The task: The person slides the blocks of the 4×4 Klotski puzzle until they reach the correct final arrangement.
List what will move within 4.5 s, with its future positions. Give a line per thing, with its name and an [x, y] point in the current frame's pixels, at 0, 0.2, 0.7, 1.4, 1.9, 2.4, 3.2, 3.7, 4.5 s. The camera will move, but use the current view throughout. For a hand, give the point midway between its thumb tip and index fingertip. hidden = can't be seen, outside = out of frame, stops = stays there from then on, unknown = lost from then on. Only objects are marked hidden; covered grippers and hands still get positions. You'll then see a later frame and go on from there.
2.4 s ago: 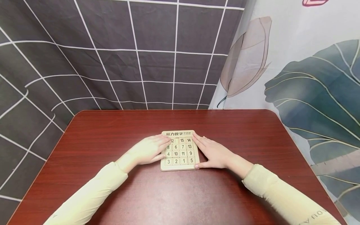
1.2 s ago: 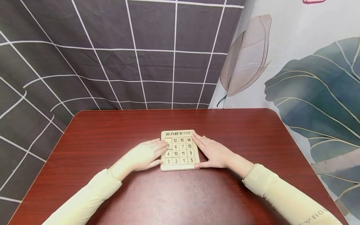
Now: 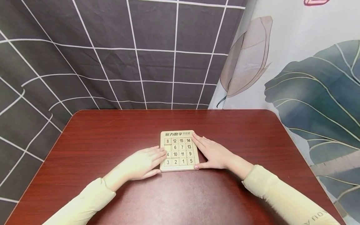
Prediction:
number 3 tile: [168, 162] [168, 162] [168, 162] [168, 161] [168, 156] [168, 154] hidden hidden hidden
left hand: [166, 164] [166, 161] [166, 158] [166, 170] [167, 166] [171, 173] [175, 171] [175, 172] [187, 171]

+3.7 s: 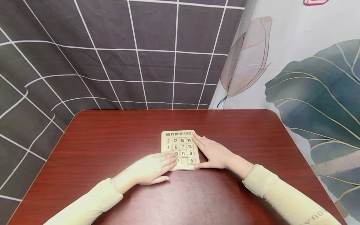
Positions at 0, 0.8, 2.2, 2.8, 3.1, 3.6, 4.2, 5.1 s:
number 5 tile: [192, 161] [191, 160] hidden [184, 161] stops
number 9 tile: [191, 153] [191, 153] [191, 157] [191, 161] stops
number 13 tile: [190, 146] [190, 146] [190, 146] [189, 147] [189, 147] [190, 152] stops
left hand: [176, 171] [187, 171] [188, 167] [188, 159] [187, 154] [187, 160] [188, 150] [187, 153]

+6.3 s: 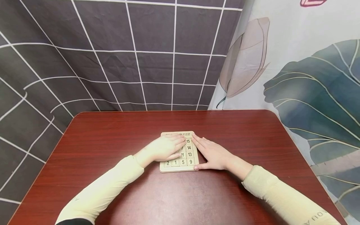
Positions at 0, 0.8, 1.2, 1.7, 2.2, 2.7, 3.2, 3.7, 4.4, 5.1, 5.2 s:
left hand: [186, 149] [174, 149] [179, 150] [175, 148] [166, 149] [173, 150] [167, 154] [166, 151] [165, 161] [165, 158] [165, 157]

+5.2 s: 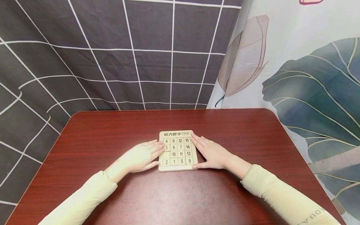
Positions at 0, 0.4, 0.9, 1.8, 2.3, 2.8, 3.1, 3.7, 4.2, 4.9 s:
number 2 tile: [167, 162] [167, 162] [167, 160] [167, 156] [167, 154] hidden hidden hidden hidden hidden
number 5 tile: [182, 161] [182, 161] [182, 161] [182, 161] [182, 161] [182, 161] [182, 162] [174, 162] hidden hidden
number 9 tile: [190, 161] [190, 161] [190, 161] [190, 161] [190, 161] [190, 161] [190, 161] [190, 161] [190, 161] [182, 161]
left hand: [164, 157] [163, 168] [164, 170] [170, 172] [164, 173] [172, 172] [179, 171] [172, 171] [182, 171] [178, 170]

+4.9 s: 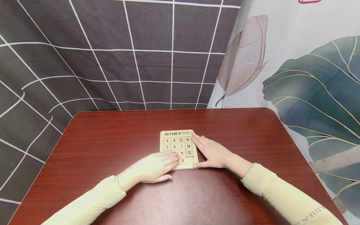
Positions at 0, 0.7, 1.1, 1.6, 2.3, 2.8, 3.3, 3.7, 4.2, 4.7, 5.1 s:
left hand: [179, 169] [187, 164] [187, 170] [186, 155] [187, 159] [187, 149] [187, 156] [182, 149] [182, 148] [185, 147] [174, 147]

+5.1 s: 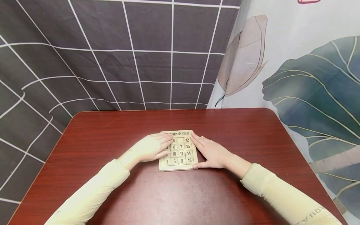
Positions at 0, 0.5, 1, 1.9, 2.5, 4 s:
left hand: [173, 147] [176, 148] [173, 146] [170, 148] [168, 149] [164, 159]

